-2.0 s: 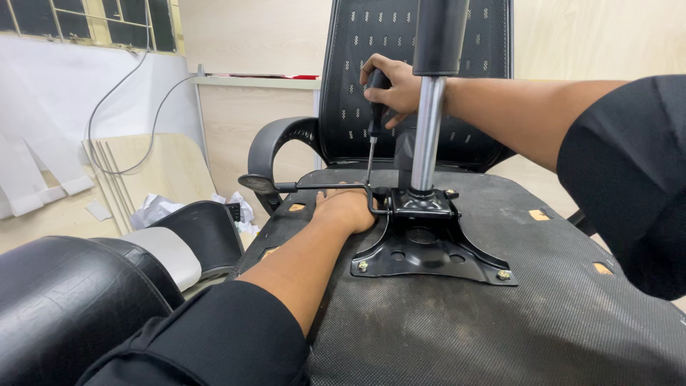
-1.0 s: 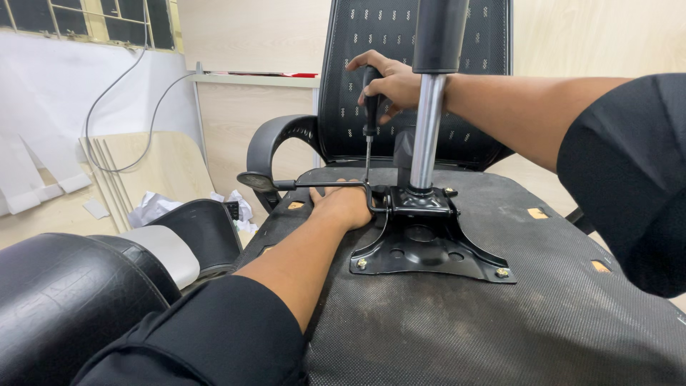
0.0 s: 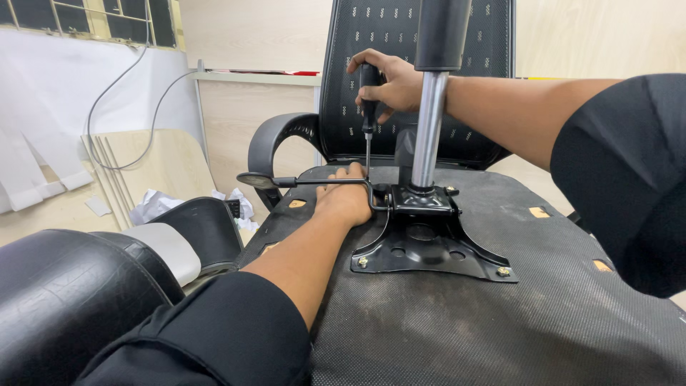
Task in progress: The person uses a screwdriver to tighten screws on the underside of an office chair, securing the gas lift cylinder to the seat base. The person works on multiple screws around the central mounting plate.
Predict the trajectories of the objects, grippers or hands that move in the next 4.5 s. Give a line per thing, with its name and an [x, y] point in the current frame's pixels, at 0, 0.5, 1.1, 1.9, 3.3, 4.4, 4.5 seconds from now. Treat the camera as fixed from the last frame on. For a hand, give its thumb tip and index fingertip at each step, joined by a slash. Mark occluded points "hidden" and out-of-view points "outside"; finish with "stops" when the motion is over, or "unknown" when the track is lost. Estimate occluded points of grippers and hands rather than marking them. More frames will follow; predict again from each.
left hand: [370, 197]/[361, 174] [367, 196]/[355, 189] [367, 200]/[359, 189] [368, 200]/[362, 179] [367, 202]/[360, 189] stops
right hand: [365, 93]/[354, 71] [359, 81]/[348, 71] [362, 73]/[348, 61] [362, 82]/[357, 80] [369, 87]/[362, 79] [366, 80]/[353, 71] [369, 79]/[353, 68]

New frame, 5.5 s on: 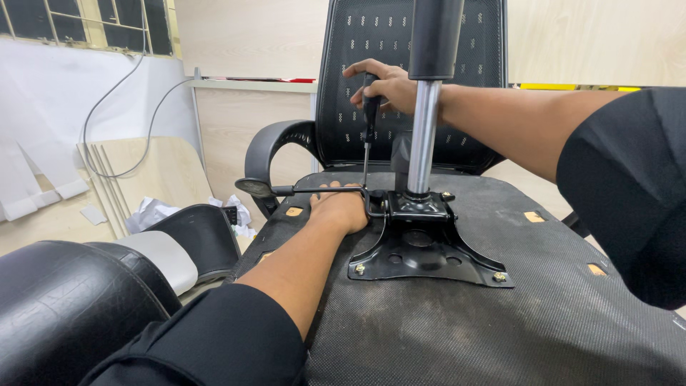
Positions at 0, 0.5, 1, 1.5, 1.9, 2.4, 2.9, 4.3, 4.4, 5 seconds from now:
left hand: [364, 207]/[357, 194] [364, 208]/[358, 195] [362, 209]/[357, 195] [365, 209]/[358, 194] [365, 210]/[357, 197] [367, 210]/[358, 186] [370, 202]/[357, 165] [354, 203]/[336, 188] [354, 201]/[347, 200] [352, 206]/[346, 203]
right hand: [364, 92]/[344, 76] [364, 92]/[350, 83] [366, 95]/[349, 83] [366, 93]/[354, 88] [357, 96]/[345, 83] [359, 97]/[343, 83] [356, 82]/[343, 81] [376, 88]/[361, 81] [367, 87]/[359, 79] [363, 80]/[347, 70]

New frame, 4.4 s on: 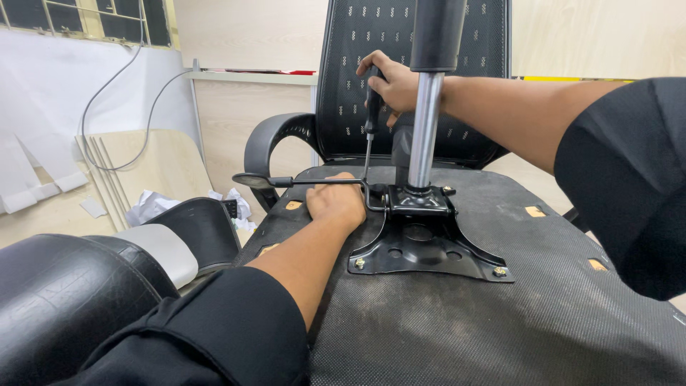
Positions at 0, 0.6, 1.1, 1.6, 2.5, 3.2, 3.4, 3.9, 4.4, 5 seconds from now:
right hand: [368, 80]/[360, 72] [364, 73]/[348, 63] [364, 76]/[346, 65] [365, 80]/[348, 65] [365, 78]/[345, 70] [375, 82]/[363, 68] [370, 87]/[361, 73] [373, 85]/[368, 76] [375, 87]/[364, 73] [382, 87]/[375, 82]

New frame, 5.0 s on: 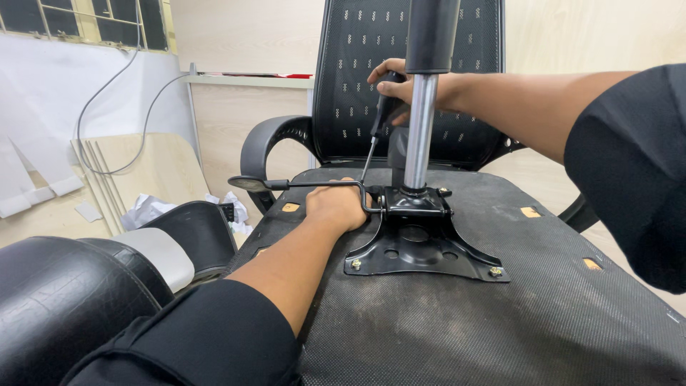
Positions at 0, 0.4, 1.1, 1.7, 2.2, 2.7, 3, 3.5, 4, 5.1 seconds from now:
right hand: [379, 88]/[372, 83] [396, 94]/[380, 83] [373, 82]/[353, 79] [365, 82]/[353, 82] [376, 82]/[365, 79] [383, 85]/[364, 77] [364, 86]/[354, 84] [360, 85]/[347, 77] [357, 85]/[347, 68] [362, 92]/[351, 85]

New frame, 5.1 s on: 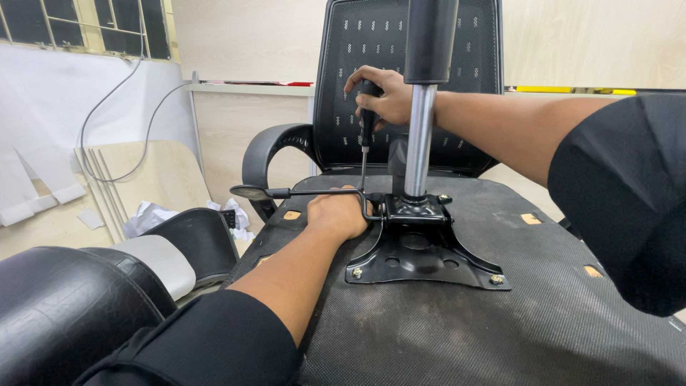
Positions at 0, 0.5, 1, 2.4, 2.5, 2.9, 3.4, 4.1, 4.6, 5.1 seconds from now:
right hand: [360, 100]/[350, 93] [376, 96]/[368, 87] [354, 97]/[342, 88] [363, 87]/[349, 71] [364, 88]/[349, 75] [364, 92]/[349, 77] [365, 97]/[344, 80] [363, 100]/[352, 89] [371, 93]/[357, 89] [363, 94]/[347, 94]

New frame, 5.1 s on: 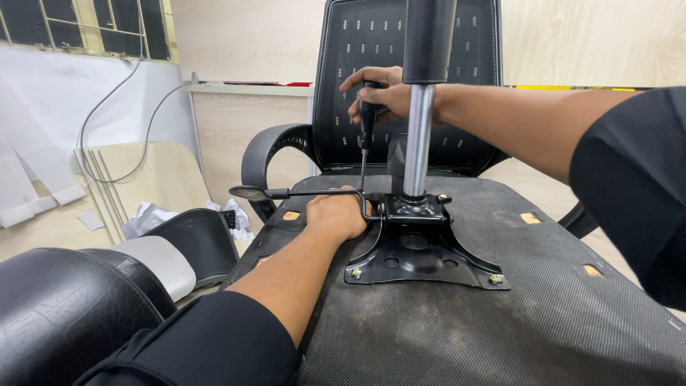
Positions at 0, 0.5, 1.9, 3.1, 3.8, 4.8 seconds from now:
left hand: [361, 206]/[351, 212] [362, 205]/[351, 209] [362, 204]/[350, 208] [361, 204]/[351, 209] [363, 203]/[352, 208] [370, 191]/[354, 209]
right hand: [363, 93]/[347, 92] [362, 101]/[352, 94] [362, 96]/[345, 88] [349, 107]/[347, 99] [357, 99]/[353, 92] [357, 99]/[344, 88]

